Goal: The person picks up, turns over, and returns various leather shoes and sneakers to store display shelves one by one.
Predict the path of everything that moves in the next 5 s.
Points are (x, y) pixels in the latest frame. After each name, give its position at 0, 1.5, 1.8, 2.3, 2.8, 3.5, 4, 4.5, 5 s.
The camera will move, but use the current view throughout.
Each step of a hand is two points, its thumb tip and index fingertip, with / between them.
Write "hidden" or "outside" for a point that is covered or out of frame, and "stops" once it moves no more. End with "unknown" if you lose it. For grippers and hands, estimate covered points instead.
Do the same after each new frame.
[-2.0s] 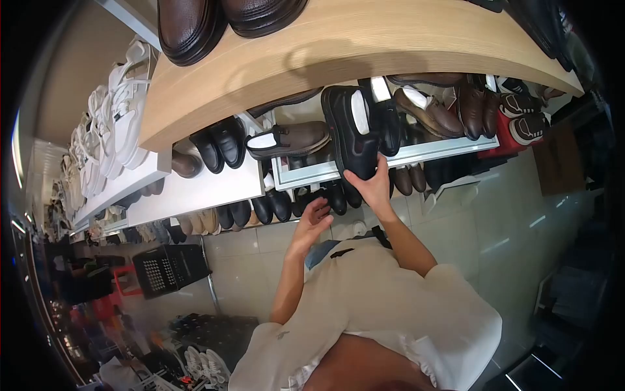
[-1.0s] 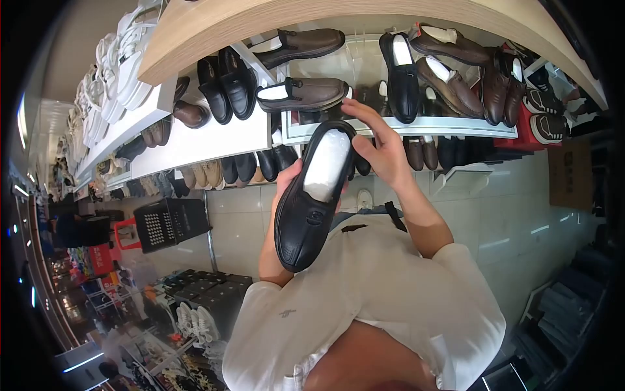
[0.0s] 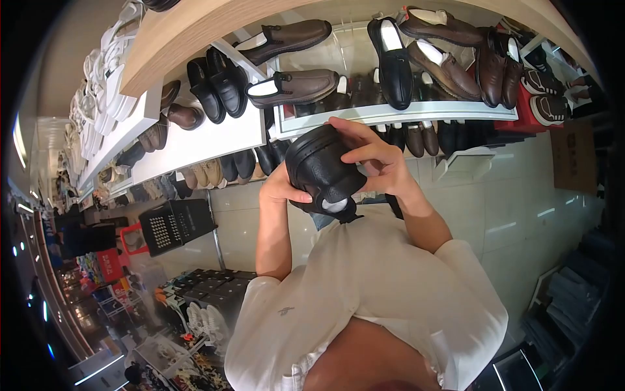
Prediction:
black leather loafer: (325, 171) (365, 77) (361, 62) (366, 61) (374, 62) stops
left hand: (311, 199)/(323, 149) (328, 142)/(338, 138) (329, 159)/(337, 155) (328, 166)/(337, 165) (316, 189)/(322, 192) (321, 183)/(321, 172) (432, 149)/(423, 122) (535, 174)/(535, 158) (567, 203)/(568, 160)
right hand: (354, 198)/(345, 162) (377, 117)/(377, 114) (369, 90)/(368, 91) (370, 116)/(372, 131) (408, 172)/(407, 180) (449, 152)/(445, 155) unknown

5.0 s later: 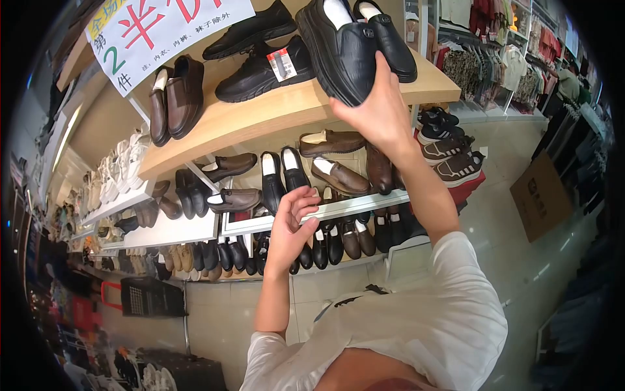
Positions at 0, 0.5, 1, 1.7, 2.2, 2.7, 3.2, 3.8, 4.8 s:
black leather slip-on with round emblem: (338, 51) (279, 211) (256, 233) (265, 237) (253, 248) (258, 229) (342, 86) (339, 46) (324, 59)
left hand: (319, 217)/(308, 189) (265, 239)/(289, 195) (241, 252)/(257, 209) (263, 263)/(255, 220) (223, 234)/(252, 212) (214, 228)/(251, 191) (272, 232)/(299, 210) (314, 239)/(322, 226) (264, 294)/(262, 285)
right hand: (339, 100)/(385, 54) (304, 263)/(322, 199) (275, 288)/(282, 227) (261, 239)/(267, 205) (285, 263)/(279, 242) (299, 283)/(294, 275) (379, 124)/(359, 134) (358, 54)/(352, 63) (280, 295)/(279, 296)

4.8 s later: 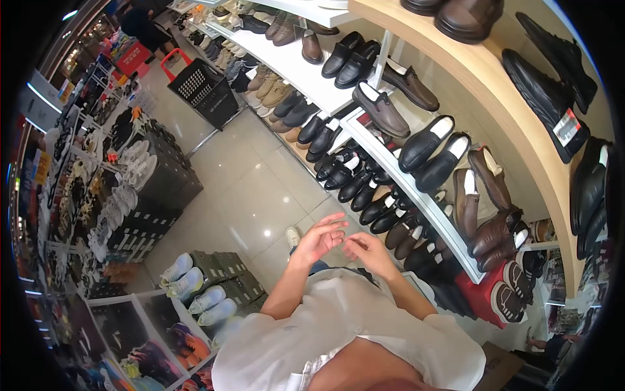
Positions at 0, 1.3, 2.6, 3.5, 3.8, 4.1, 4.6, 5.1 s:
reddish-brown leather shoe: (311, 46) (295, 33) (216, 20) (210, 18) stops
left hand: (337, 226)/(343, 215) (216, 90)/(220, 93) (222, 34)/(235, 35) (205, 35)/(225, 37) (214, 36)/(225, 38) (210, 35)/(222, 36) (216, 33)/(222, 35) (220, 32)/(224, 34)
right hand: (350, 243)/(346, 241) (297, 47)/(315, 39) (218, 47)/(239, 36) (218, 43)/(223, 49) (212, 52)/(224, 47) (213, 47)/(220, 47) (216, 47)/(225, 49) (219, 47)/(224, 52)

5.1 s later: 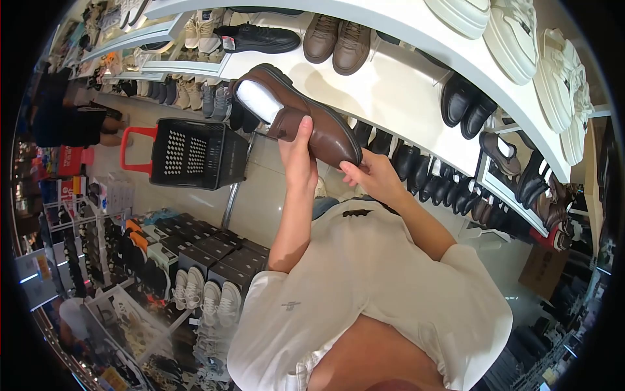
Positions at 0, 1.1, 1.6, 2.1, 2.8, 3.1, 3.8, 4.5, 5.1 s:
reddish-brown leather shoe: (298, 115) (306, 107) (304, 108) (322, 108) (399, 130) (425, 119) (412, 82) stops
left hand: (306, 120)/(295, 109) (322, 108)/(302, 101) (319, 109)/(304, 101) (340, 109)/(321, 101) (414, 125)/(396, 121) (413, 139)/(386, 137) (333, 181)/(332, 181) (221, 189)/(228, 187) (193, 162)/(201, 161)
right hand: (343, 165)/(344, 163) (341, 158)/(344, 150) (347, 148)/(345, 151) (360, 150)/(357, 152) (418, 164)/(410, 166) (445, 147)/(433, 151) (432, 107)/(422, 112) (315, 122)/(321, 123) (246, 46)/(252, 20)

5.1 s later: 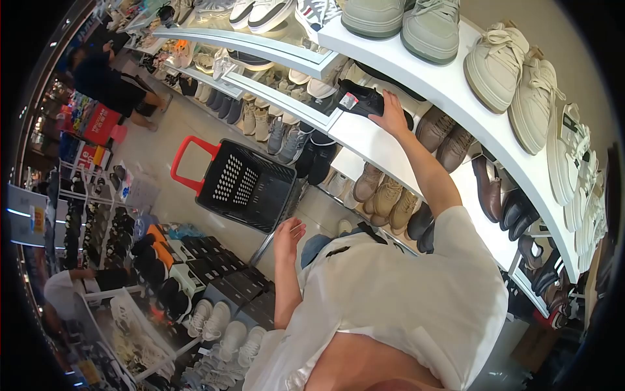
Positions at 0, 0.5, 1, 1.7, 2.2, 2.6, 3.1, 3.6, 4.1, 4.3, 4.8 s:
black lace-up sneaker with tag: (371, 104) (359, 120) (339, 173) (398, 237) (404, 291) (402, 294) (407, 293) (405, 292) (409, 298) (410, 301) (405, 294)
left hand: (291, 219)/(296, 218) (292, 182)/(295, 184) (334, 165)/(344, 164) (395, 259)/(390, 216) (395, 305)/(408, 262) (395, 303)/(407, 270) (394, 302)/(414, 267) (394, 301)/(409, 265) (398, 307)/(416, 270) (396, 307)/(415, 270) (391, 293)/(403, 266)
right hand: (372, 115)/(385, 90) (354, 126)/(363, 110) (347, 160)/(359, 168) (412, 273)/(434, 275) (398, 308)/(407, 292) (397, 307)/(406, 294) (406, 304)/(419, 289) (408, 299)/(413, 287) (405, 306)/(415, 292) (408, 310)/(418, 295) (410, 307)/(419, 291)

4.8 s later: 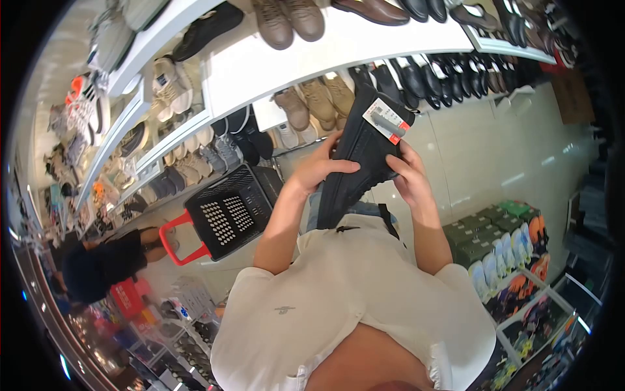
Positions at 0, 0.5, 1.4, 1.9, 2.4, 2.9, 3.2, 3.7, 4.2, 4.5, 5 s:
black lace-up sneaker with tag: (363, 152) (272, 138) (212, 79) (222, 66) (233, 53) stops
left hand: (356, 165)/(350, 133) (273, 147)/(290, 133) (218, 67)/(223, 76) (222, 45)/(232, 54) (245, 68)/(250, 79) (381, 114)/(374, 108) (479, 30)/(476, 7) unknown
right hand: (389, 158)/(382, 136) (305, 177)/(311, 132) (290, 106)/(302, 85) (345, 134)/(361, 128) (357, 135)/(369, 132) (418, 145)/(423, 141) (476, 118)/(479, 113) unknown

